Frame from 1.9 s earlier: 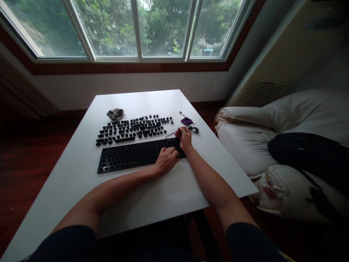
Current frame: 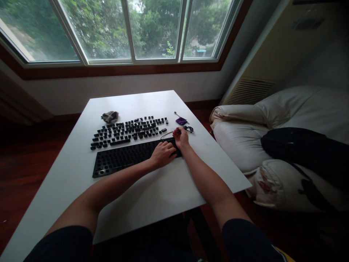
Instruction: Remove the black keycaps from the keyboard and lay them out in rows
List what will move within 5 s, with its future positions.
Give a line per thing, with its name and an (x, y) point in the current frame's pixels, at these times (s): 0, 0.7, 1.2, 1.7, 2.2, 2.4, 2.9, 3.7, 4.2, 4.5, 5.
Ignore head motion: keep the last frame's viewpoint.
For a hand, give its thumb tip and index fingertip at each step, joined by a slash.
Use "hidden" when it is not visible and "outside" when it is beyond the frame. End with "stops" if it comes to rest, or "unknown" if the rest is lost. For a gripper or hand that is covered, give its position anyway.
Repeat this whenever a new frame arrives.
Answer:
small black keycap: hidden hidden hidden hidden (177, 149) (168, 137) (168, 129) stops
left hand: (175, 154)/(175, 152) (177, 156)/(176, 154) (177, 156)/(176, 154) (177, 156)/(175, 154) (175, 152)/(176, 149) (170, 139)/(170, 137) (170, 128)/(169, 127) (161, 121)/(160, 119) (119, 116)/(115, 114) (116, 117)/(111, 115) (115, 115)/(113, 115)

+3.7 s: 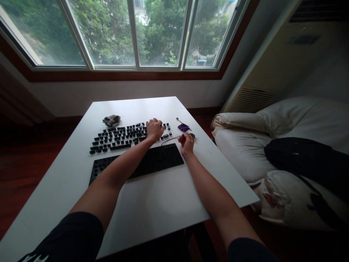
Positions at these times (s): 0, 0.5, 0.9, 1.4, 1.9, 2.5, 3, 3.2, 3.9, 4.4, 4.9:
gray cleaning cloth: (111, 121) (114, 119) (115, 119) (114, 117) (103, 112) (116, 153) (117, 180) (119, 175) (110, 171) (89, 166) (83, 173)
wire keycap puller with dark red handle: (182, 139) (182, 140) (182, 139) (181, 139) (191, 135) (188, 146) (193, 152) stops
left hand: (164, 127)/(163, 125) (121, 120)/(117, 118) (118, 122)/(113, 119) (117, 120)/(115, 120) (89, 110)/(100, 110) (116, 143)/(118, 142) (130, 162)/(130, 162) (126, 157)/(127, 159) (121, 164)/(124, 155) (89, 179)/(87, 161) (91, 187)/(88, 162)
right hand: (185, 135)/(185, 136) (183, 134)/(184, 135) (183, 134)/(184, 135) (183, 133)/(184, 135) (190, 135)/(189, 133) (182, 148)/(179, 145) (132, 165)/(137, 163) (133, 159)/(138, 160) (121, 157)/(122, 148) (95, 162)/(95, 157) (86, 167)/(85, 166)

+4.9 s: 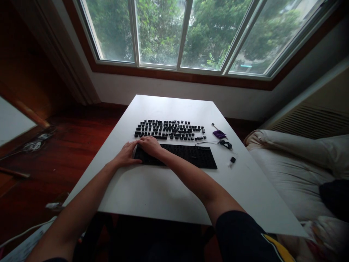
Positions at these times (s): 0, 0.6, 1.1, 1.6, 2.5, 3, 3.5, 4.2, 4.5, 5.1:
gray cleaning cloth: (143, 148) (160, 148) (194, 152) (179, 152) (151, 151) (184, 153) (223, 156) (137, 155) (150, 154) (204, 158)
right hand: (140, 145)/(139, 144) (162, 147)/(158, 148) (198, 152)/(192, 152) unknown

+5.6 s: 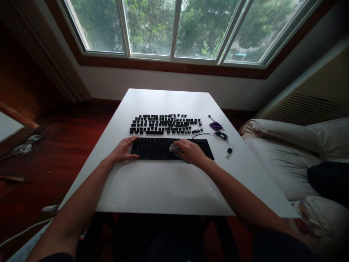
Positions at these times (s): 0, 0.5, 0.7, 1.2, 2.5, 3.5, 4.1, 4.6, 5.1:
gray cleaning cloth: (174, 149) (139, 151) (158, 151) (205, 155) (166, 158) (146, 142) (152, 141) (189, 147) (219, 148)
right hand: (177, 150)/(173, 145) (142, 155)/(141, 154) (161, 153)/(158, 152) (211, 157)/(204, 154) (169, 161)/(166, 161) (150, 141)/(146, 139) (153, 141)/(151, 140) (192, 146)/(187, 144) (217, 146)/(212, 144)

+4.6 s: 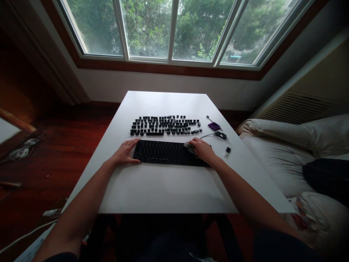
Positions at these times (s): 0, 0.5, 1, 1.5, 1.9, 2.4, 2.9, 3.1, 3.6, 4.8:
gray cleaning cloth: (190, 147) (218, 147) (141, 147) (180, 147) (210, 147) (146, 150) (154, 149) (175, 149) (206, 149) (183, 151)
right hand: (192, 146)/(187, 144) (217, 146)/(212, 144) (142, 146)/(140, 143) (181, 145)/(180, 144) (211, 146)/(210, 145) (147, 149)/(147, 147) (157, 148)/(156, 147) (177, 148)/(176, 146) (206, 147)/(207, 145) (186, 152)/(181, 151)

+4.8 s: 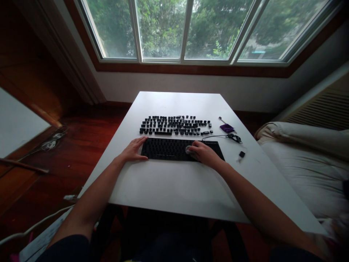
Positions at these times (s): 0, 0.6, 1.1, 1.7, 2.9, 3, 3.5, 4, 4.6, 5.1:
gray cleaning cloth: (190, 151) (194, 149) (144, 153) (210, 160) (208, 145) (219, 146) (230, 151) (236, 145) stops
small black keycap: (211, 132) (211, 132) (211, 132) (211, 132) (211, 132) (211, 132) (211, 132) (213, 131) (216, 140) (218, 154)
right hand: (194, 153)/(188, 152) (198, 152)/(193, 148) (147, 156)/(145, 155) (212, 162)/(207, 161) (209, 141)/(209, 139) (217, 141)/(218, 139) (227, 141)/(231, 140) (213, 133)/(213, 130) (218, 142)/(216, 139) (221, 159)/(219, 157)

